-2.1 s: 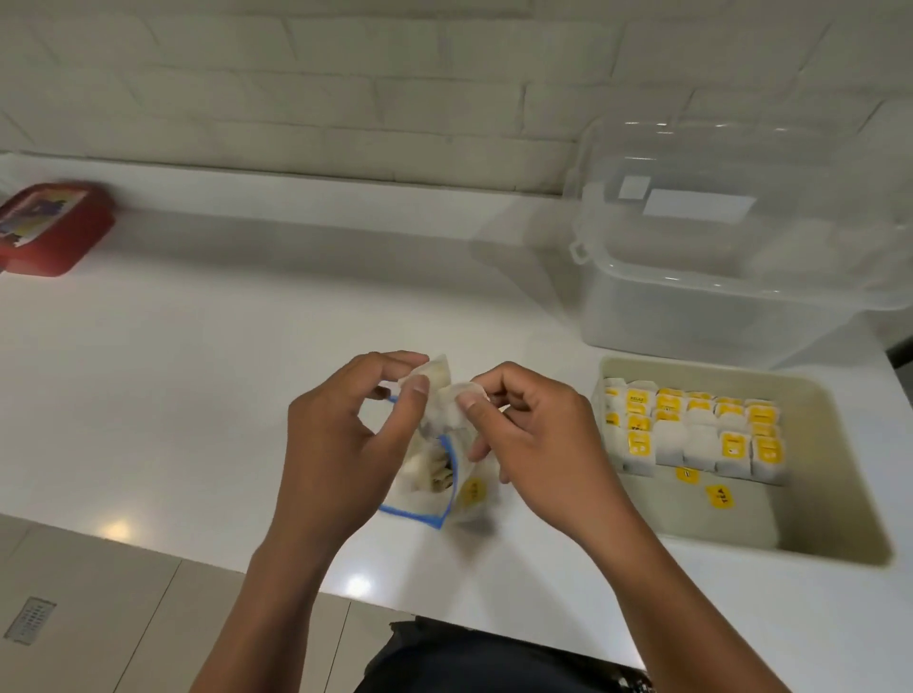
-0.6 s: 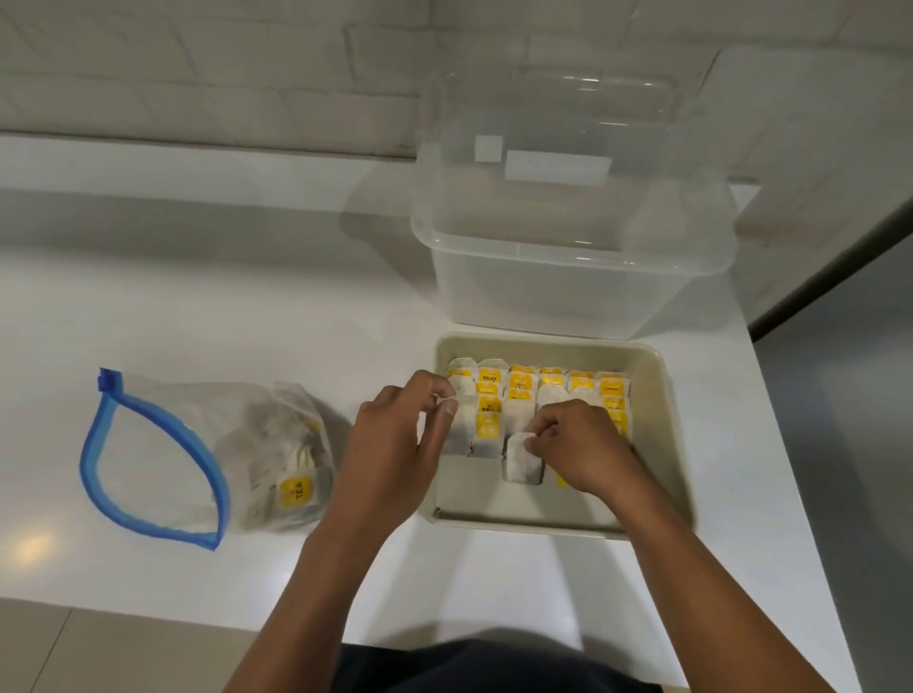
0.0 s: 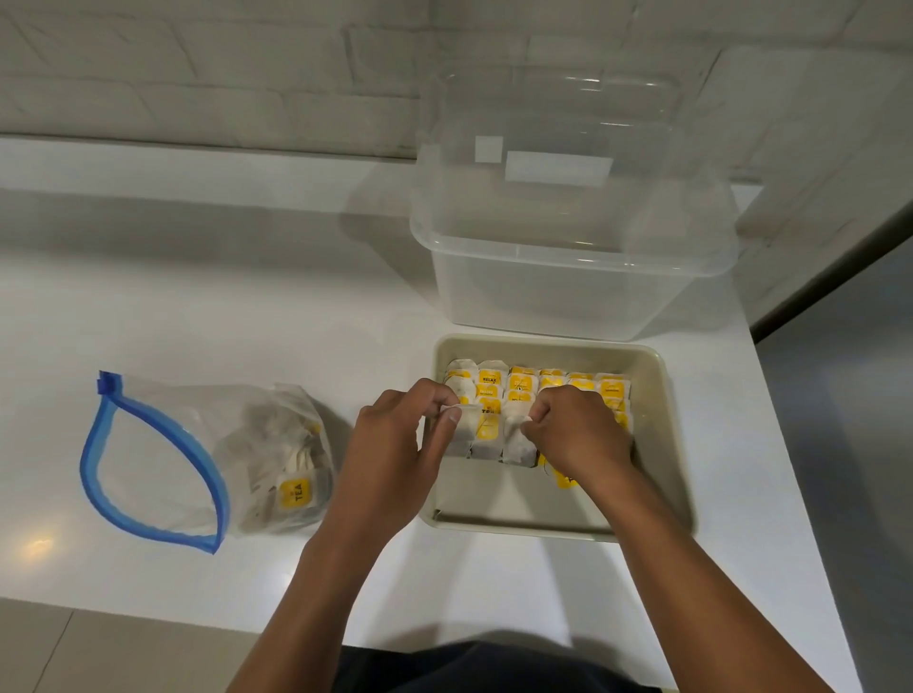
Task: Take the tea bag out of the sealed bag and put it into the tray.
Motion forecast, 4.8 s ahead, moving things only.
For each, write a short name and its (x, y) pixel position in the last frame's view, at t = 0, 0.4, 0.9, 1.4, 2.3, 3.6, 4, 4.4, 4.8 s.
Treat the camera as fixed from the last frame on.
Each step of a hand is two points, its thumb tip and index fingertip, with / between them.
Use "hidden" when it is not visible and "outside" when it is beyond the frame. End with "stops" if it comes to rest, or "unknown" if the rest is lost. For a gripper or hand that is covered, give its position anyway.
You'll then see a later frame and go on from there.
white tea bag: (448, 413) (455, 416) (563, 444) (559, 456) (552, 448) stops
left hand: (450, 412)/(455, 410) (460, 412)/(463, 410) (527, 415)/(529, 394) (444, 428)/(449, 388) (446, 428)/(454, 397) (449, 440)/(454, 409) (453, 436)/(457, 407) (452, 436)/(456, 405) (325, 454)/(330, 421)
right hand: (527, 419)/(533, 419) (549, 399)/(552, 405) (568, 435)/(571, 444) (569, 443)/(569, 445) (564, 433)/(567, 440) (570, 448)/(582, 470) (575, 436)/(588, 460) (522, 404)/(526, 416) (364, 447)/(370, 457)

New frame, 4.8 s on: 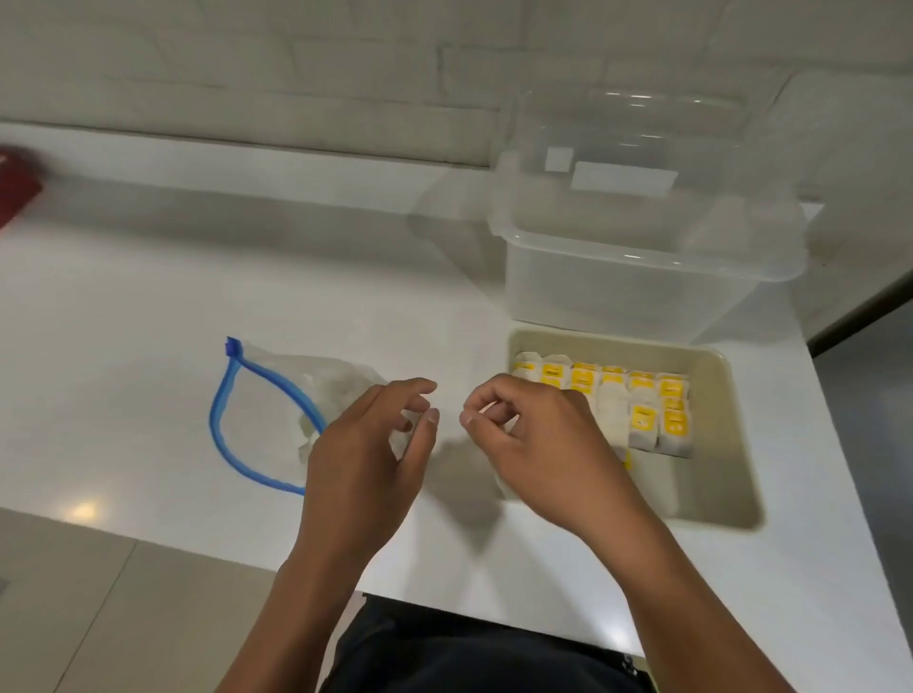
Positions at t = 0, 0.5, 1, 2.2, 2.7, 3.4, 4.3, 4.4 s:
clear zip bag with blue seal: (292, 417) (292, 417) (330, 403) (334, 420) (337, 422) (337, 427) (335, 435) (335, 435)
white tea bag with loose string: hidden hidden hidden (286, 427) (280, 435) (264, 440) (259, 419) (247, 415)
left hand: (432, 413)/(435, 385) (222, 411)/(223, 395) (268, 438)/(277, 381) (289, 460)/(281, 410) (278, 450)/(277, 444) (262, 452)/(260, 455) (255, 432)/(252, 425) (249, 431)/(244, 423)
right hand: (467, 410)/(471, 419) (242, 429)/(226, 450) (290, 436)/(287, 405) (299, 400)/(285, 424) (325, 415)/(314, 413) (324, 430)/(323, 440) (296, 432)/(286, 446) (303, 430)/(291, 441)

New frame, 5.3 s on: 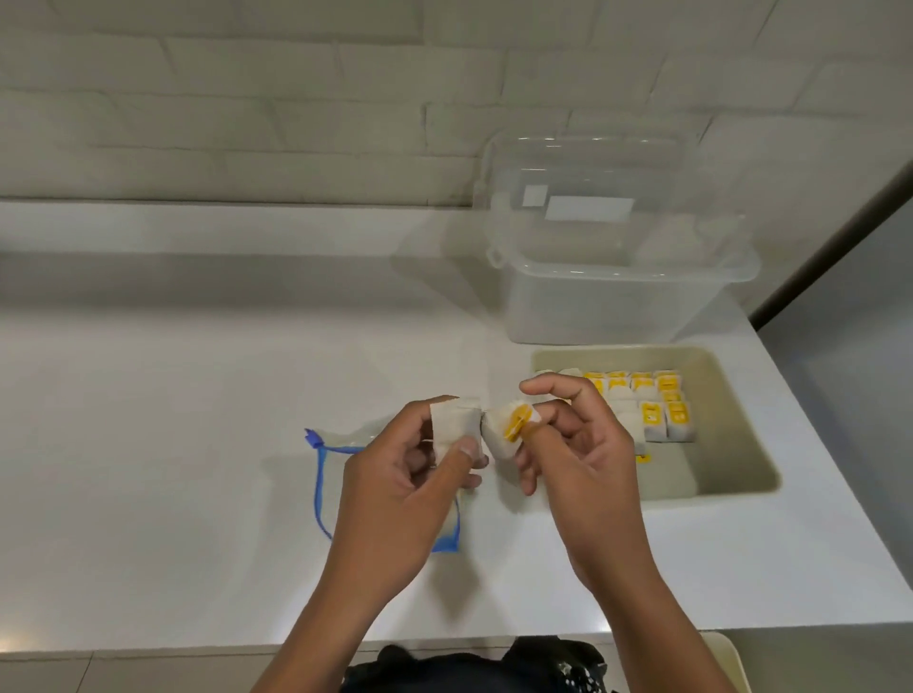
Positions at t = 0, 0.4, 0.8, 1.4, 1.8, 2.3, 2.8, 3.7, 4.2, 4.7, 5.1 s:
white tea bag with loose string: (455, 426) (551, 401) (449, 355) (635, 382) (656, 400) (681, 412) (674, 453) (654, 436) stops
tea bag with yellow tag: (508, 427) (645, 419) (624, 408) (664, 408) (715, 414) (732, 411) (720, 414) (695, 436) (700, 447) (682, 440) (683, 431)
left hand: (469, 440)/(474, 415) (572, 403)/(574, 380) (473, 348)/(483, 353) (665, 382)/(678, 354) (682, 397)/(689, 399) (680, 410)/(692, 405) (681, 429)/(681, 433) (652, 412)/(649, 410) (646, 402)/(646, 403) (635, 406)/(639, 406) (649, 403)/(643, 403)
right hand: (528, 424)/(524, 393) (681, 415)/(659, 400) (650, 402)/(643, 405) (678, 396)/(676, 404) (734, 404)/(733, 413) (744, 405)/(746, 412) (745, 406)/(736, 411) (743, 437)/(710, 428) (711, 419)/(716, 415) (680, 394)/(670, 401) (731, 395)/(730, 391)

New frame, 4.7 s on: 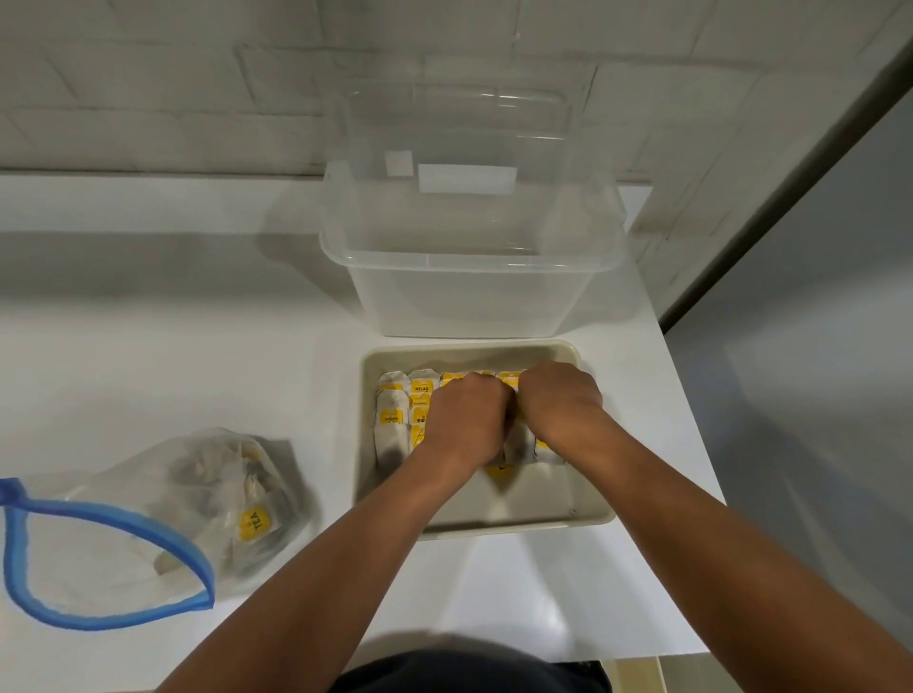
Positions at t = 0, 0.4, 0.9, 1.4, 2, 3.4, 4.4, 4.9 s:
clear zip bag with blue seal: (157, 529) (157, 529) (157, 529) (157, 529) (157, 529) (154, 512) (186, 541) (151, 541)
tea bag with yellow tag: hidden hidden hidden hidden hidden (116, 534) (87, 580) (81, 578)
left hand: (492, 413)/(500, 411) (500, 412)/(499, 409) (508, 463)/(524, 437) (518, 461)/(522, 428) (324, 464)/(336, 458) (69, 562)/(102, 525) (60, 571)/(78, 572) (81, 565)/(78, 580)
right hand: (539, 399)/(533, 406) (581, 406)/(572, 403) (547, 488)/(543, 488) (538, 478)/(528, 470) (325, 456)/(301, 451) (146, 535)/(150, 516) (187, 565)/(206, 549) (136, 574)/(123, 599)

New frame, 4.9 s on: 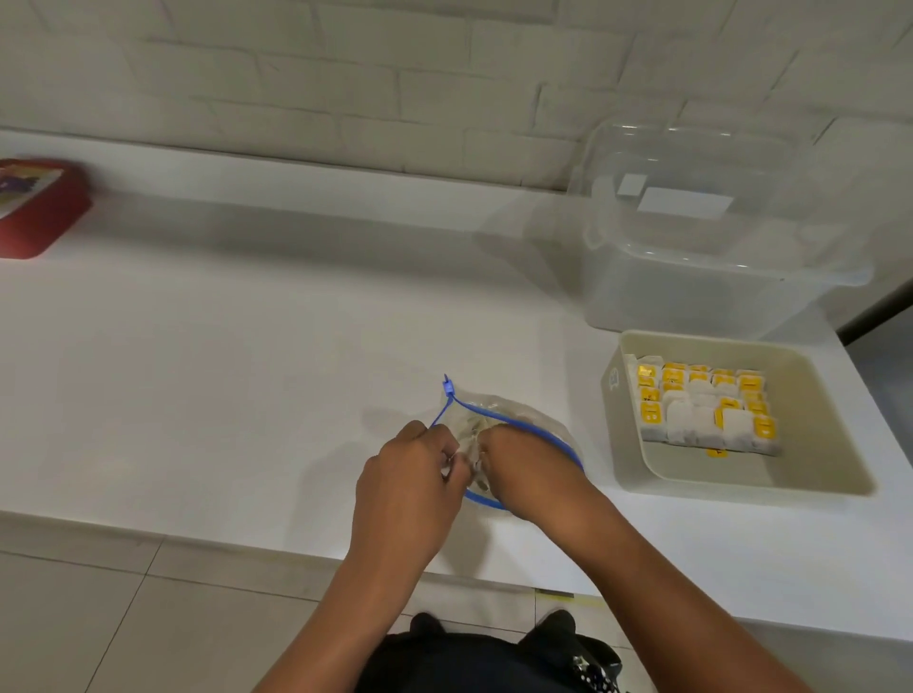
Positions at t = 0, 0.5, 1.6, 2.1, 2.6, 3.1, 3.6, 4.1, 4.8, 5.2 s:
clear zip bag with blue seal: (502, 443) (471, 435) (454, 436) stops
tea bag with yellow tag: (459, 460) (447, 424) (547, 384) (708, 396) (662, 387) (660, 380) (660, 383) (676, 385) (728, 409) (719, 415)
tea bag with yellow tag: hidden (501, 418) (584, 425) (747, 400) (695, 436) (644, 426) stops
left hand: (460, 450)/(456, 461) (443, 418)/(439, 431) (540, 385)/(549, 353) (671, 413)/(701, 388) (637, 405)/(663, 395) (637, 403)/(662, 383) (641, 396)/(662, 384) (654, 401)/(673, 393) (708, 399)/(722, 388) (676, 399)/(681, 379)
right hand: (495, 465)/(495, 480) (497, 404)/(494, 411) (574, 406)/(583, 397) (722, 404)/(730, 385) (688, 428)/(676, 426) (644, 422)/(633, 420) (642, 417)/(634, 414) (681, 372)/(680, 380) (707, 412)/(696, 391) (700, 422)/(707, 414)

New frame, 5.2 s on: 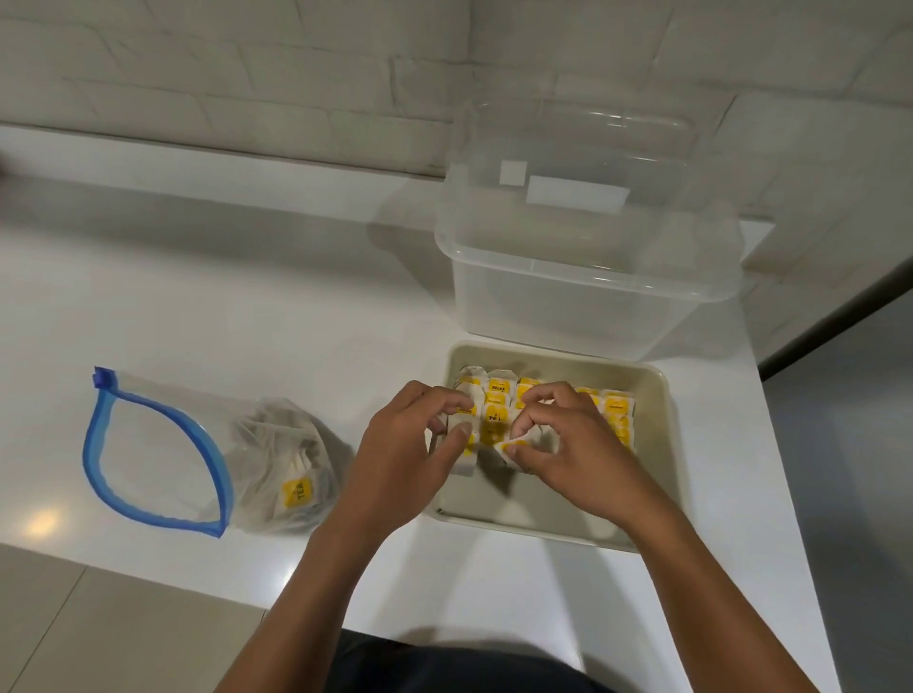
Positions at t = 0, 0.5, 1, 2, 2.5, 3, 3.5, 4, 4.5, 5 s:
tea bag with yellow tag: (518, 449) (497, 464) (490, 497) (491, 464) (492, 464) (491, 463) (491, 461) hidden hidden hidden
left hand: (467, 428)/(474, 405) (442, 426)/(452, 406) (441, 429)/(450, 413) (444, 431)/(455, 415) (449, 431)/(456, 416) (450, 434)/(457, 412) (445, 437)/(456, 416) (404, 441)/(413, 423) (127, 449)/(128, 437) (177, 482)/(200, 434)
right hand: (508, 453)/(513, 445) (494, 461)/(496, 461) (488, 493)/(490, 487) (500, 441)/(502, 445) (503, 445)/(507, 452) (511, 443)/(507, 452) (513, 426)/(512, 435) (422, 421)/(421, 430) (154, 442)/(140, 446) (250, 486)/(240, 467)

